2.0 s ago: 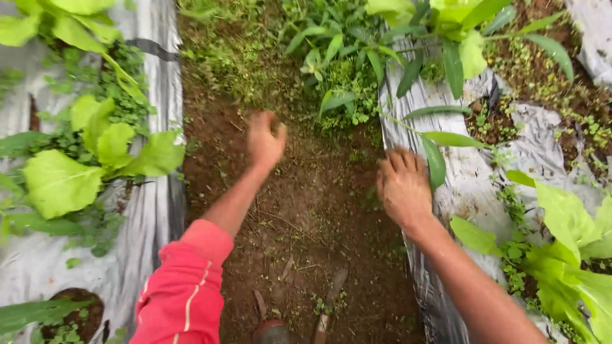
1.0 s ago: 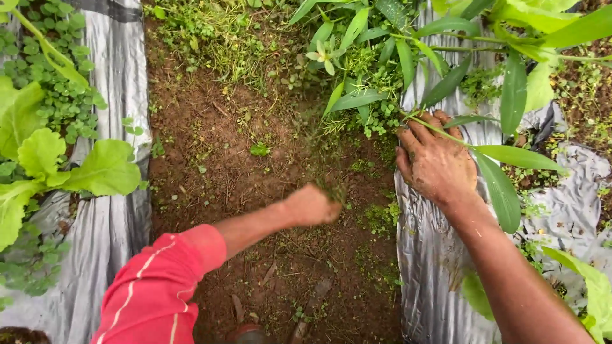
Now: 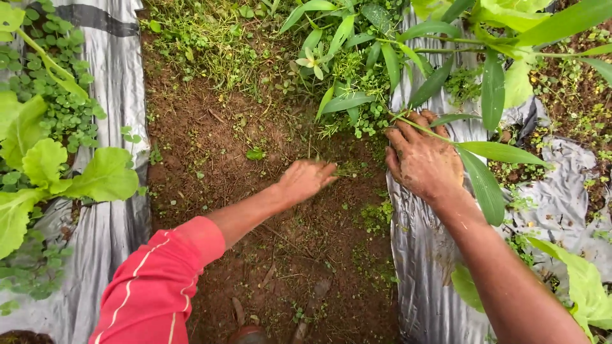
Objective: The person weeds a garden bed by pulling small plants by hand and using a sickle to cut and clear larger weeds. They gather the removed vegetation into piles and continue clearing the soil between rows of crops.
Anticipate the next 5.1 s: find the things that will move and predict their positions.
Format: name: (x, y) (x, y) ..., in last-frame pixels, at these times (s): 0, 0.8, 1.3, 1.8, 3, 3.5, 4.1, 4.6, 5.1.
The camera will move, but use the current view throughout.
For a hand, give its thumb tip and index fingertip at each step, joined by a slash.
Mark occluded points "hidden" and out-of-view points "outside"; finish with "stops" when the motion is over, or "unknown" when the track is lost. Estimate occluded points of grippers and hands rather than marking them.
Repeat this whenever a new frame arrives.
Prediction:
sickle with wooden handle: (311, 308) (311, 308) (309, 316) (310, 208) (296, 220) (297, 230) (294, 240) (295, 245) (293, 259)
small clump of grassy weeds: (337, 172) (268, 203) (249, 210) (258, 213) (258, 213) (258, 213) (258, 213) (258, 213) (272, 199)
left hand: (332, 173)/(328, 169) (263, 204)/(258, 205) (237, 218)/(232, 209) (240, 229)/(235, 212) (243, 227)/(230, 205) (245, 226)/(227, 204) (246, 227)/(228, 205) (246, 228)/(227, 205) (272, 226)/(283, 206)
right hand: (390, 152)/(392, 141) (370, 168)/(376, 154) (294, 327)/(312, 322) (308, 202)/(304, 202) (282, 208)/(284, 216) (289, 225)/(288, 232) (292, 234)/(290, 240) (287, 249)/(290, 240) (277, 271)/(282, 259)

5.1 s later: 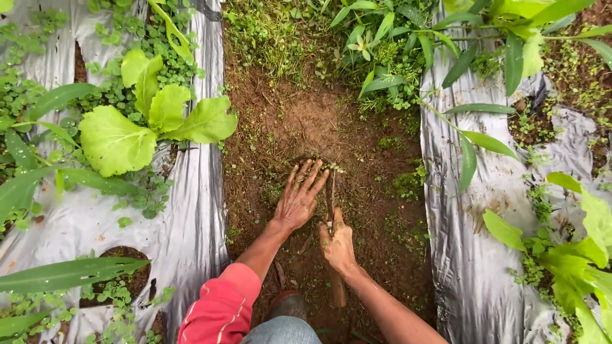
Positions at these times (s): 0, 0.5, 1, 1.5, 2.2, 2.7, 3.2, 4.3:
sickle with wooden handle: (331, 225) (343, 219) (332, 214) (344, 190) (318, 174) stops
bunch of long-leaved weeds: (387, 50) (387, 50) (387, 50) (387, 50) (387, 50) (387, 50) (395, 61) (382, 55)
small clump of grassy weeds: (311, 172) (314, 177) (298, 183) (295, 169) (287, 148) stops
left hand: (314, 193)/(327, 171) (308, 198)/(310, 179) (293, 208)/(290, 190) (293, 174)/(286, 161) (276, 159)/(277, 139) (294, 145)/(281, 127) (315, 92)/(315, 80) (317, 67)/(320, 56)
right hand: (320, 230)/(324, 221) (335, 220)/(336, 220) (328, 216)/(326, 224) (334, 189)/(333, 192) (418, 145)/(416, 139) (470, 72)/(480, 94) (448, 118)/(446, 107) (401, 64)/(404, 56)

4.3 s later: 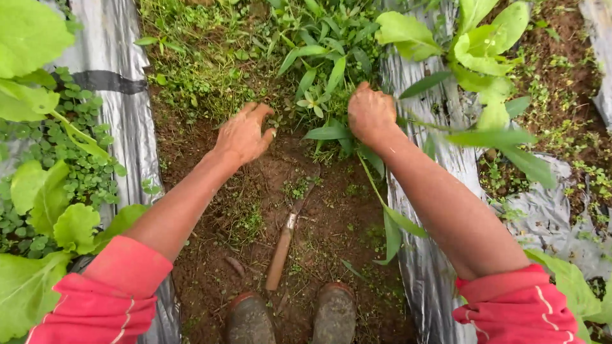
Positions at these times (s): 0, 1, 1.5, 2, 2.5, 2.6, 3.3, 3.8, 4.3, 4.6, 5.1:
bunch of long-leaved weeds: (344, 96) (321, 99) (309, 96) (306, 99) (308, 102) (308, 102) (308, 99) (303, 97) (303, 100) (303, 98) (298, 96)
left hand: (269, 132)/(271, 117) (296, 141)/(313, 128) (284, 123)/(294, 113) (281, 132)/(295, 120) (280, 136)/(292, 122) (281, 137)/(292, 122) (282, 144)/(292, 124) (279, 136)/(289, 117) (279, 138)/(289, 118) (279, 138)/(288, 116) (269, 134)/(277, 113)
right hand: (363, 113)/(367, 102) (372, 102)/(363, 82) (355, 142)/(358, 113) (340, 152)/(336, 149) (328, 138)/(324, 132) (325, 136)/(321, 131) (355, 121)/(352, 114) (343, 154)/(333, 142) (319, 150)/(312, 136) (326, 183)/(319, 177) (355, 116)/(339, 111)

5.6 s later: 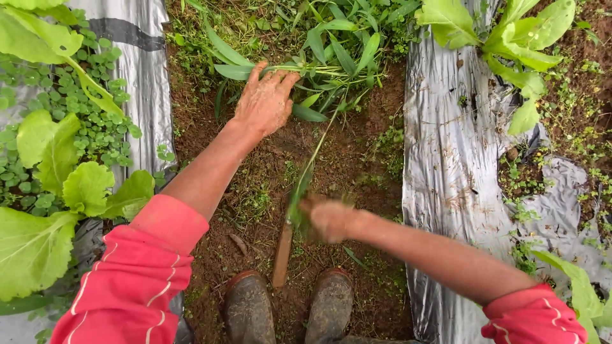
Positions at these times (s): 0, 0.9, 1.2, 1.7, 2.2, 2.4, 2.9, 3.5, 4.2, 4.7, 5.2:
sickle with wooden handle: (288, 225) (299, 199) (327, 199) (323, 184) (392, 187) (402, 182) (399, 126) (390, 196) (451, 131) (511, 25) outside
bunch of long-leaved weeds: (325, 69) (318, 89) (333, 103) (362, 87) (377, 79) (385, 66) (365, 61) (370, 43) (357, 53) (345, 42) (337, 40)
left hand: (289, 103)/(296, 74) (274, 147)/(256, 143) (270, 178)/(252, 173) (336, 28)/(318, 12) (400, 57)/(412, 30) (450, 54)/(443, 47) outside (437, 16)/(434, 20) (407, 27)/outside (413, 38)/(394, 0) (363, 46)/(373, 26)
right hand: (326, 224)/(320, 228) (297, 193)/(297, 202) (337, 169)/(318, 169) (326, 145)/(322, 150) (335, 178)/(332, 161) (360, 175)/(355, 183) (368, 190)/(358, 196) (408, 260)/(397, 228) (436, 218)/(433, 210) (489, 121)/(471, 129) (405, 57)/(406, 56)

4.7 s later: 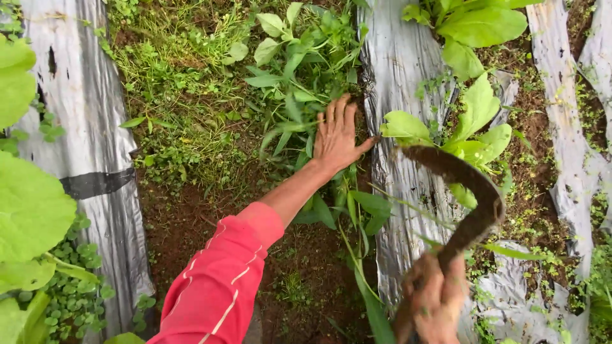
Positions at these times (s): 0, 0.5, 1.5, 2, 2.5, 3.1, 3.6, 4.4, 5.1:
sickle with wooden handle: (449, 248) (377, 158) (360, 166) (385, 192) (383, 178) (369, 199) (349, 202) (369, 198) (324, 258)
bunch of long-leaved weeds: (311, 134) (303, 126) (294, 132) (294, 137) (291, 146) (268, 143) (263, 145) (258, 152) (247, 147)
left hand: (373, 138)/(353, 104) (328, 135)/(335, 120) (318, 140)/(319, 134) (323, 149)/(316, 135) (346, 157)/(340, 120) (291, 152)/(298, 137) (293, 172)/(295, 144) (315, 197)/(313, 174) (266, 162)/(272, 155)
right hand: (442, 253)/(428, 257) (366, 170)/(367, 164) (353, 167)/(354, 166) (357, 195)/(342, 198) (357, 191)/(357, 186) (352, 203)/(356, 198) (339, 206)/(336, 205) (349, 208)/(347, 206) (316, 259)/(313, 257)

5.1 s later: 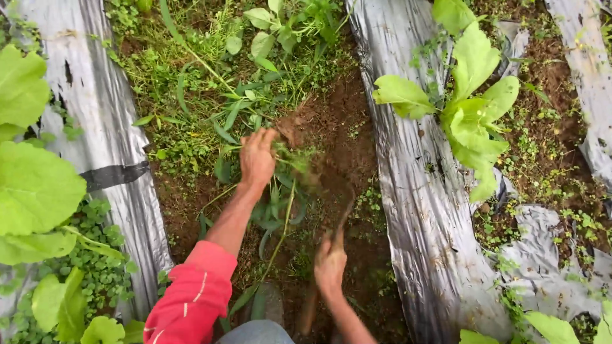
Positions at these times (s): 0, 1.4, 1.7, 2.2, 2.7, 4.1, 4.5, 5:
sickle with wooden handle: (337, 234) (357, 201) (324, 196) (350, 219) (365, 206) (341, 68) (362, 115) (325, 166)
bunch of long-leaved weeds: (256, 134) (259, 135) (259, 134) (250, 128) (251, 120) (256, 86) (262, 96) (247, 89)
left hand: (274, 146)/(280, 138) (284, 146)/(285, 132) (281, 153)/(282, 141) (280, 151)/(265, 91) (338, 65)/(347, 32) (308, 55)/(311, 62) (292, 97)/(293, 105) (319, 35)/(313, 8)
right hand: (328, 235)/(327, 235) (348, 203)/(340, 200) (318, 199)/(313, 194) (341, 221)/(337, 214) (353, 209)/(355, 201) (331, 74)/(332, 76) (347, 121)/(344, 114) (319, 163)/(313, 164)

